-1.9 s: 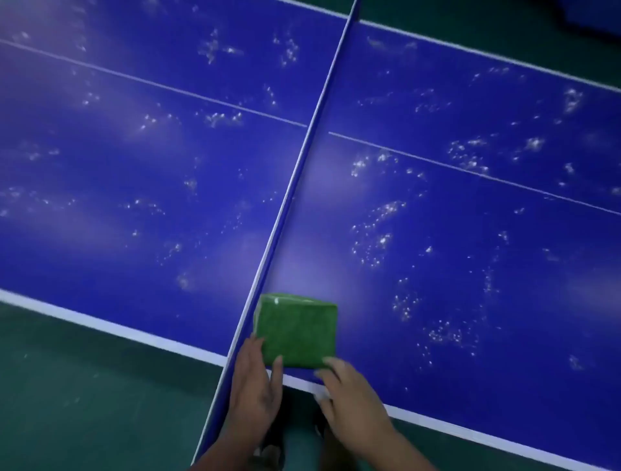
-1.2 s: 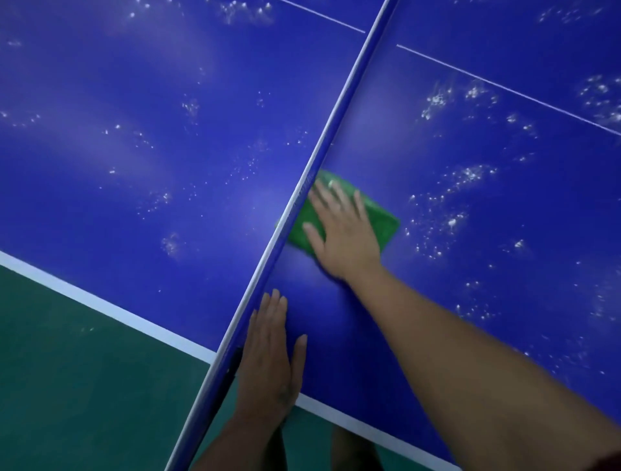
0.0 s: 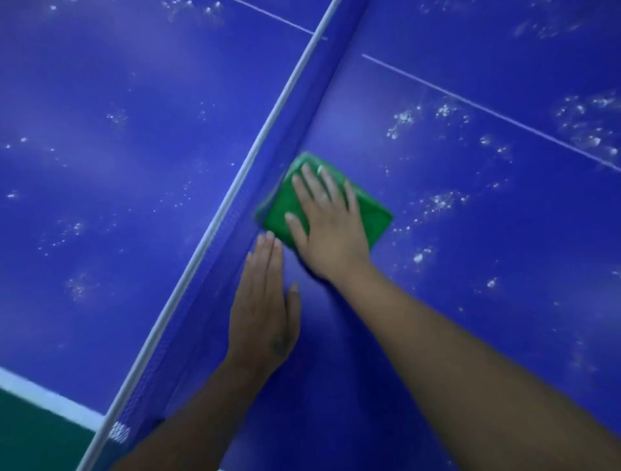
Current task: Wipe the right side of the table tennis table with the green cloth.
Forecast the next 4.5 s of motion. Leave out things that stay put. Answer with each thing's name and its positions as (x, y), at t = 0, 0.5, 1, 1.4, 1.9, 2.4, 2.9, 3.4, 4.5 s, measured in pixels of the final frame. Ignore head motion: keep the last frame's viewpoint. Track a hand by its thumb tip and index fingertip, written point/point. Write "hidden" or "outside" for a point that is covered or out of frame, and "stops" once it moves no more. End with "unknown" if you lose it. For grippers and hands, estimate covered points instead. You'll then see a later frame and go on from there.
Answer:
folded green cloth: (325, 212) (370, 122) (386, 128) (362, 123) (425, 127) (448, 137) (432, 171) (393, 217) (391, 284)
left hand: (289, 281)/(270, 243) (313, 230)/(290, 199) (312, 232)/(291, 199) (312, 233)/(291, 200) (313, 233)/(291, 199) (312, 233)/(291, 199) (307, 231)/(290, 199) stops
right hand: (292, 213)/(303, 174) (345, 106)/(368, 80) (363, 112)/(392, 86) (335, 104)/(351, 76) (402, 99)/(435, 85) (426, 113)/(454, 97) (405, 153)/(428, 126) (363, 202)/(387, 171) (361, 267)/(390, 233)

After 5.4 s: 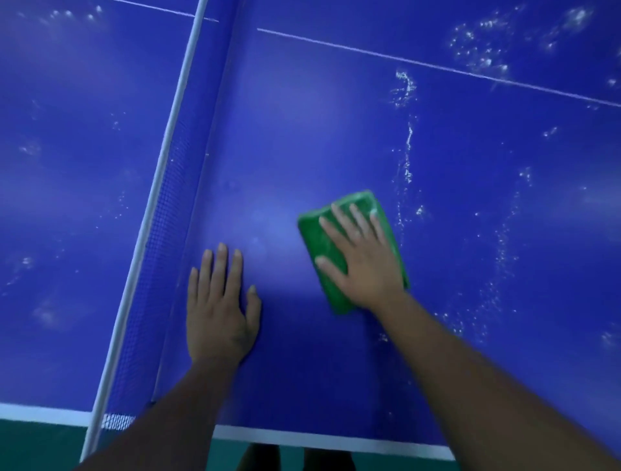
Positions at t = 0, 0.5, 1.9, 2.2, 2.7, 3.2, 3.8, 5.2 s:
folded green cloth: (353, 253) (350, 320) (407, 326) (395, 339) (385, 272) (377, 290) (378, 153) (372, 88)
left hand: (248, 286)/(229, 251) (246, 284)/(227, 250) (246, 287)/(225, 252) (248, 287)/(227, 252) (249, 286)/(230, 251) (298, 220)/(280, 197) (303, 210)/(285, 185) (303, 214)/(286, 189)
right hand: (320, 254)/(327, 215) (320, 320)/(320, 282) (375, 332)/(387, 292) (362, 349)/(373, 306) (352, 274)/(364, 236) (347, 297)/(360, 257) (350, 151)/(365, 118) (352, 76)/(372, 55)

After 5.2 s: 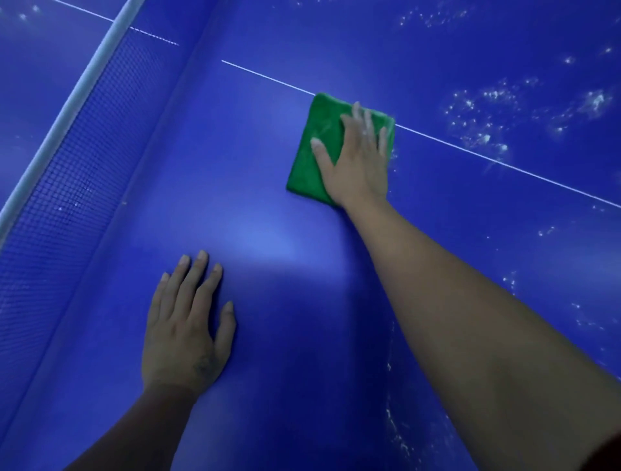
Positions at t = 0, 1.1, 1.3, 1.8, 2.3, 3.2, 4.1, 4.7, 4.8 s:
folded green cloth: (342, 153) (439, 187) (367, 192) (435, 218) (341, 302) (410, 345) outside (444, 425) (445, 432)
left hand: (225, 300)/(211, 264) (224, 300)/(209, 265) (223, 301)/(210, 265) (221, 300)/(207, 265) (223, 300)/(208, 266) (222, 305)/(205, 268) (277, 381)/(255, 332) (308, 405)/(281, 358) (309, 404)/(283, 358)
right hand: (317, 138)/(348, 116) (420, 168)/(454, 151) (349, 174)/(387, 153) (416, 205)/(444, 180) (302, 298)/(323, 253) (381, 333)/(399, 292) outside (419, 427)/(430, 378) (420, 434)/(434, 385)

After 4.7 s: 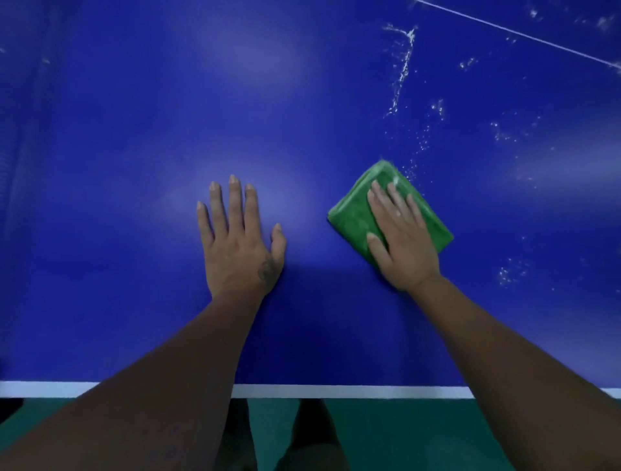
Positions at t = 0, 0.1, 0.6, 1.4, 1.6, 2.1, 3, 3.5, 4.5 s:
folded green cloth: (390, 223) (391, 228) (394, 255) (387, 190) (369, 131) (360, 128) (397, 21) (425, 41) (376, 101)
left hand: (273, 224)/(241, 186) (274, 223)/(243, 186) (298, 151)/(263, 119) (296, 149)/(264, 118) (293, 147)/(264, 116) (287, 147)/(259, 116) (287, 155)/(260, 124) (287, 154)/(260, 121) (288, 149)/(259, 120)
right hand: (371, 232)/(375, 191) (372, 236)/(379, 194) (374, 265)/(375, 226) (369, 190)/(372, 153) (351, 127)/(362, 91) (340, 127)/(351, 90) outside (408, 25)/(429, 5) (356, 88)/(374, 61)

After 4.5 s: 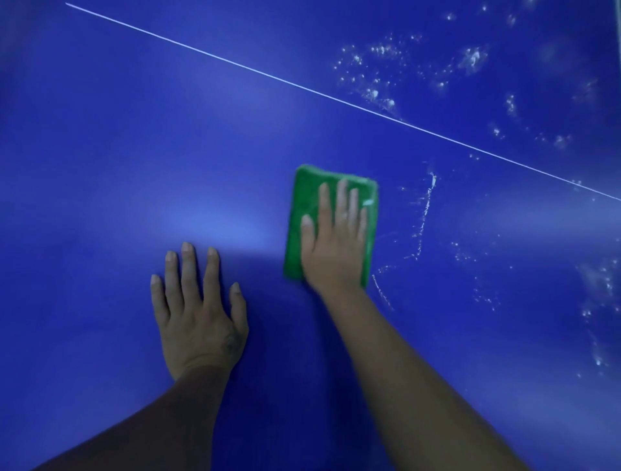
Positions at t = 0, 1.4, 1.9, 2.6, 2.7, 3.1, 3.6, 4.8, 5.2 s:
folded green cloth: (331, 228) (382, 235) (397, 321) (380, 429) (400, 378) (368, 444) (443, 386) (418, 414) (419, 272)
left hand: (228, 284)/(200, 250) (233, 287)/(205, 252) (263, 342)/(224, 316) (260, 339)/(222, 315) (261, 339)/(223, 314) (266, 341)/(228, 314) (357, 295)/(338, 258) (350, 286)/(336, 252) (351, 285)/(336, 253)
right hand: (310, 215)/(331, 186) (363, 223)/(381, 194) (373, 322)/(377, 285) (353, 443)/(350, 399) (373, 386)/(374, 344) (339, 448)/(355, 400) (421, 398)/(419, 357) (392, 435)/(392, 393) (396, 272)/(408, 238)

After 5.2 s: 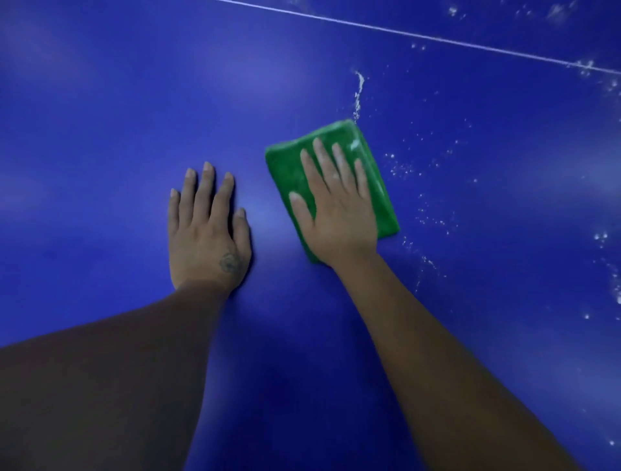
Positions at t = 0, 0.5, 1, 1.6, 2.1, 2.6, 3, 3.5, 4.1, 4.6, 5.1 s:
folded green cloth: (332, 190) (323, 225) (286, 83) (364, 81) (429, 87) (355, 156) (389, 138) (422, 169) (375, 280) (387, 262) (410, 273)
right hand: (298, 190)/(314, 149) (294, 223)/(309, 180) (253, 68)/(277, 28) (339, 54)/(378, 32) (406, 65)/(443, 47) (326, 146)/(348, 107) (367, 114)/(408, 91) (395, 157)/(424, 125) (348, 279)/(362, 233) (364, 249)/(397, 216) (381, 263)/(406, 225)

